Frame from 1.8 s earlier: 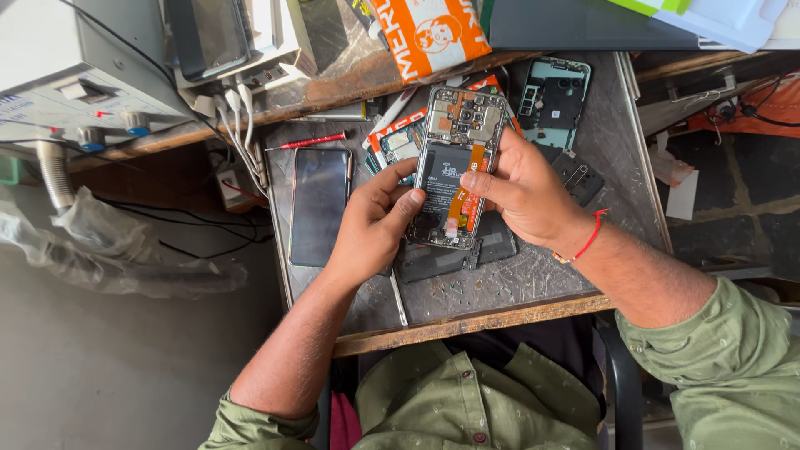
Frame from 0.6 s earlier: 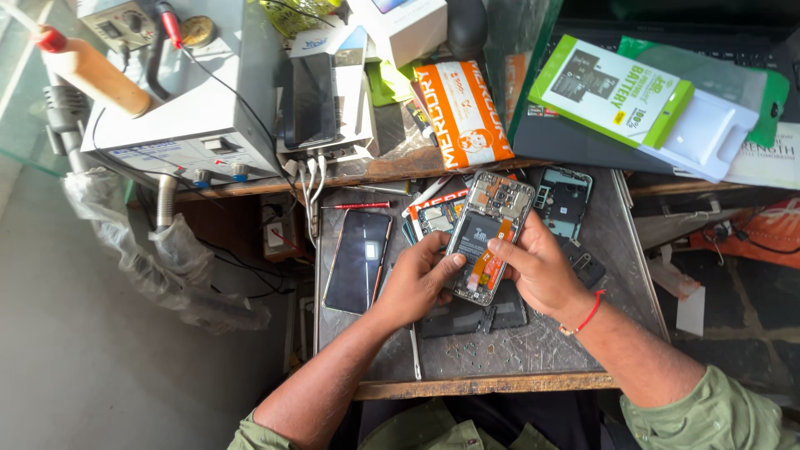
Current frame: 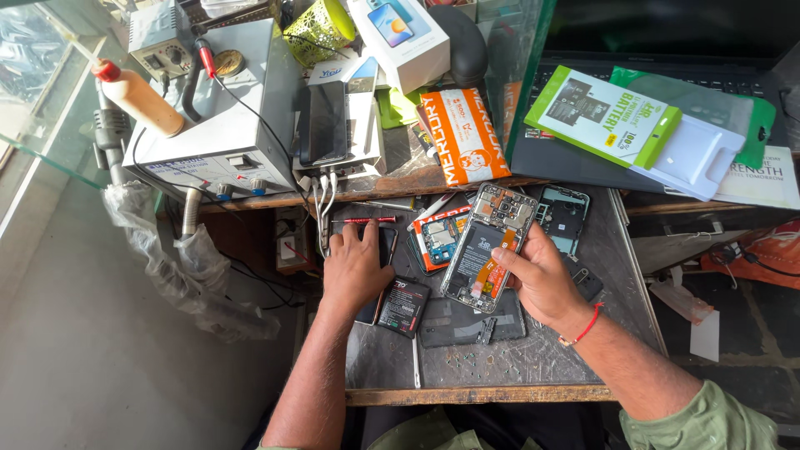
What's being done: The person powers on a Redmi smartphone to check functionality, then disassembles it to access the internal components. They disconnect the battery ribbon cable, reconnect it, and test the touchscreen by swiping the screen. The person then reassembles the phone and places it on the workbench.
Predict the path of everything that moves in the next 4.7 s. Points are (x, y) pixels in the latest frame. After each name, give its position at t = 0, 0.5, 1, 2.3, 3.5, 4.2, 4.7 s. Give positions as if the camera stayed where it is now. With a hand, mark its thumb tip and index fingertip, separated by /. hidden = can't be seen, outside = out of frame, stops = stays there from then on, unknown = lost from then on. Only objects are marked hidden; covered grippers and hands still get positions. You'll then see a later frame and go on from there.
opened smartphone with orange ribbon cable: (489, 247) (490, 248) (492, 250) (565, 203) (469, 271) (461, 283) (462, 288)
black phone battery: (478, 256) (479, 257) (479, 258) (552, 213) (461, 284) (457, 294) (455, 296)
left hand: (387, 270)/(372, 216) (431, 258)/(417, 223) (462, 281)/(461, 249) (472, 292)/(472, 272) (448, 267)/(440, 259) (446, 272)/(446, 261) (442, 274)/(440, 267)
right hand: (496, 254)/(492, 219) (497, 253)/(494, 219) (497, 258)/(499, 216) (581, 207)/(568, 189) (470, 288)/(446, 269) (465, 303)/(446, 284) (463, 307)/(443, 285)

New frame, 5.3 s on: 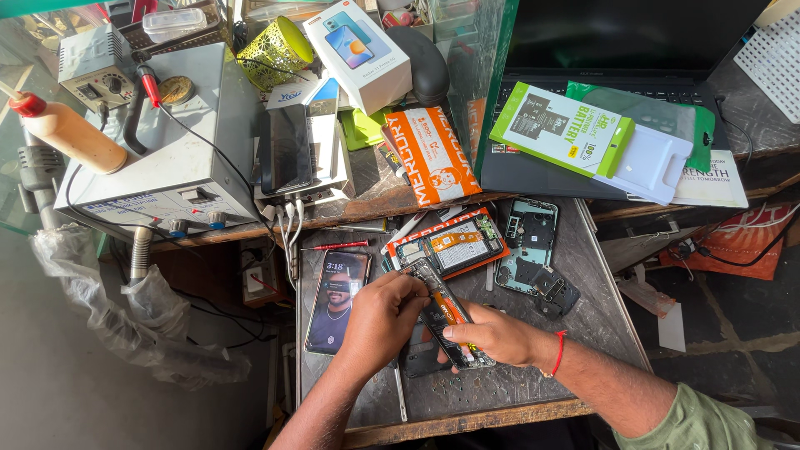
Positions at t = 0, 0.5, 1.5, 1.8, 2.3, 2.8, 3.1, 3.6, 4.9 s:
opened smartphone with orange ribbon cable: (448, 314) (468, 280) (445, 275) (446, 275) (456, 272) (486, 257) (530, 233) (517, 248) (485, 356)
black phone battery: (440, 323) (459, 290) hidden hidden (448, 290) (426, 286) (428, 304) (449, 334) (419, 348)
left hand: (423, 300)/(421, 295) (450, 306)/(433, 276) (451, 303)/(455, 267) (448, 297)/(454, 272) (462, 312)/(433, 261) (428, 291)/(428, 271) (431, 304)/(421, 293) (446, 338)/(440, 302) (444, 324)/(441, 291)
right hand: (447, 332)/(425, 313) (478, 277)/(444, 276) (448, 311)/(447, 253) (449, 310)/(447, 252) (469, 290)/(452, 251) (522, 252)/(469, 245) (576, 233)/(507, 213) (558, 256)/(490, 231) (470, 321)/(425, 295)

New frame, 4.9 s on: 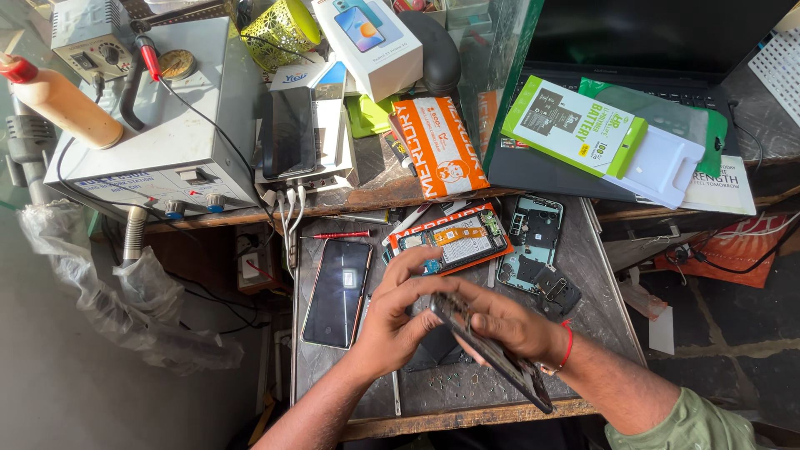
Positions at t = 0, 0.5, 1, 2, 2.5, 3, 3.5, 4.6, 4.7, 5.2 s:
opened smartphone with orange ribbon cable: (490, 351) (470, 328) (476, 323) (465, 319) (464, 319) (466, 326) stops
left hand: (450, 318)/(448, 285) (442, 301)/(439, 282) (450, 312)/(429, 287) (455, 323)/(421, 302) (454, 326)/(420, 300) (449, 316)/(420, 297) (441, 311)/(420, 296) (435, 308)/(416, 298) stops
right hand: (477, 316)/(428, 287) (483, 306)/(438, 336) (518, 334)/(449, 303) (498, 359)/(438, 300) (498, 355)/(439, 291) (505, 345)/(438, 313) (498, 343)/(434, 310) (509, 337)/(442, 315) (510, 337)/(439, 316) (507, 336)/(435, 313)

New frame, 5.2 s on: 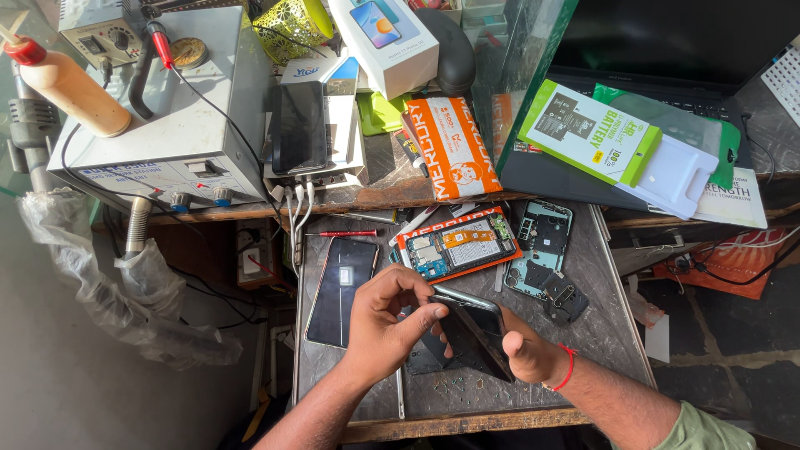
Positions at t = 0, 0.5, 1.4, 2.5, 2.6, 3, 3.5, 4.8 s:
opened smartphone with orange ribbon cable: (474, 333) (470, 329) (463, 325) (465, 325) (464, 324) (463, 332) (466, 335) (509, 311)
left hand: (443, 310)/(425, 303) (461, 328)/(430, 303) (469, 333)/(443, 313) (469, 334)/(442, 316) (471, 335)/(444, 314) (473, 336)/(441, 314) (470, 335)/(436, 316) (457, 322)/(434, 282)
right hand: (520, 342)/(442, 315) (504, 352)/(439, 323) (490, 353)/(436, 315) (489, 342)/(446, 331) (489, 345)/(448, 334) (490, 347)/(444, 340) (487, 343)/(441, 340) (568, 279)/(466, 279)

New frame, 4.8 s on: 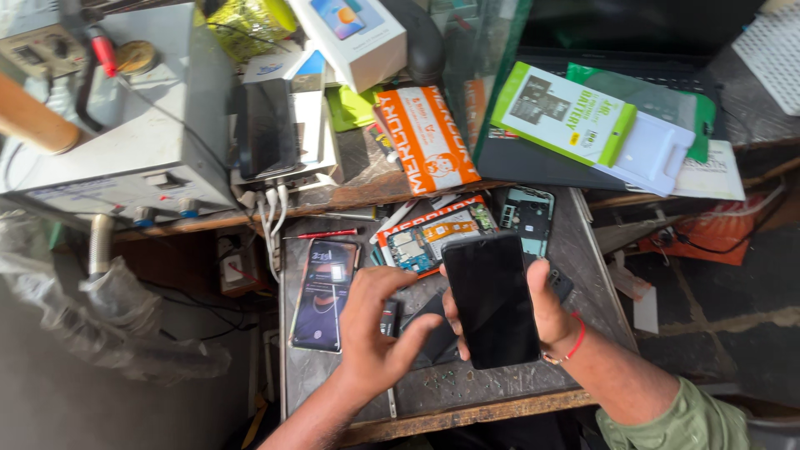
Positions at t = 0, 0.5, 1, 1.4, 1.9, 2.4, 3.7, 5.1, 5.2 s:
opened smartphone with orange ribbon cable: (490, 300) (475, 314) (469, 316) (473, 319) (476, 320) (474, 311) (461, 295) (461, 320) (460, 321)
left hand: (438, 317)/(411, 278) (429, 298)/(428, 254) (422, 287)/(422, 252) (420, 281)/(424, 255) (421, 280)/(427, 256) (424, 284)/(423, 252) (470, 332)/(437, 249) (466, 356)/(426, 299) (464, 355)/(424, 296)
right hand: (546, 264)/(445, 271) (514, 254)/(430, 289) (502, 250)/(421, 286) (508, 252)/(428, 286) (511, 254)/(432, 284) (515, 269)/(432, 285) (465, 363)/(448, 254) (494, 393)/(441, 283) (493, 393)/(440, 283)

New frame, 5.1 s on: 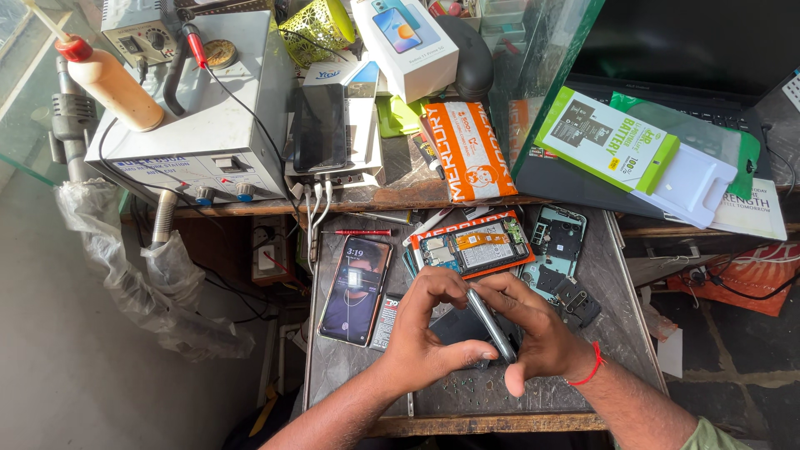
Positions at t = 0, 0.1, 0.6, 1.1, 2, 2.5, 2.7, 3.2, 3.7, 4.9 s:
opened smartphone with orange ribbon cable: (491, 325) (490, 325) (486, 325) (490, 332) (480, 328) (454, 315) (451, 315) (453, 314) (451, 314) (472, 311)
left hand: (493, 359)/(460, 300) (491, 358)/(457, 297) (482, 349)/(451, 298) (482, 359)/(456, 302) (482, 370)/(440, 281) (430, 317)/(413, 244) (427, 314)/(410, 241) (434, 328)/(417, 249) (432, 329)/(420, 256) (455, 296)/(454, 288)
right hand: (517, 399)/(474, 288) (516, 399)/(473, 289) (517, 396)/(470, 290) (521, 404)/(472, 292) (470, 392)/(481, 280) (466, 410)/(478, 280) (465, 410)/(478, 281) (462, 386)/(473, 279) (459, 389)/(460, 293) (503, 311)/(449, 315)

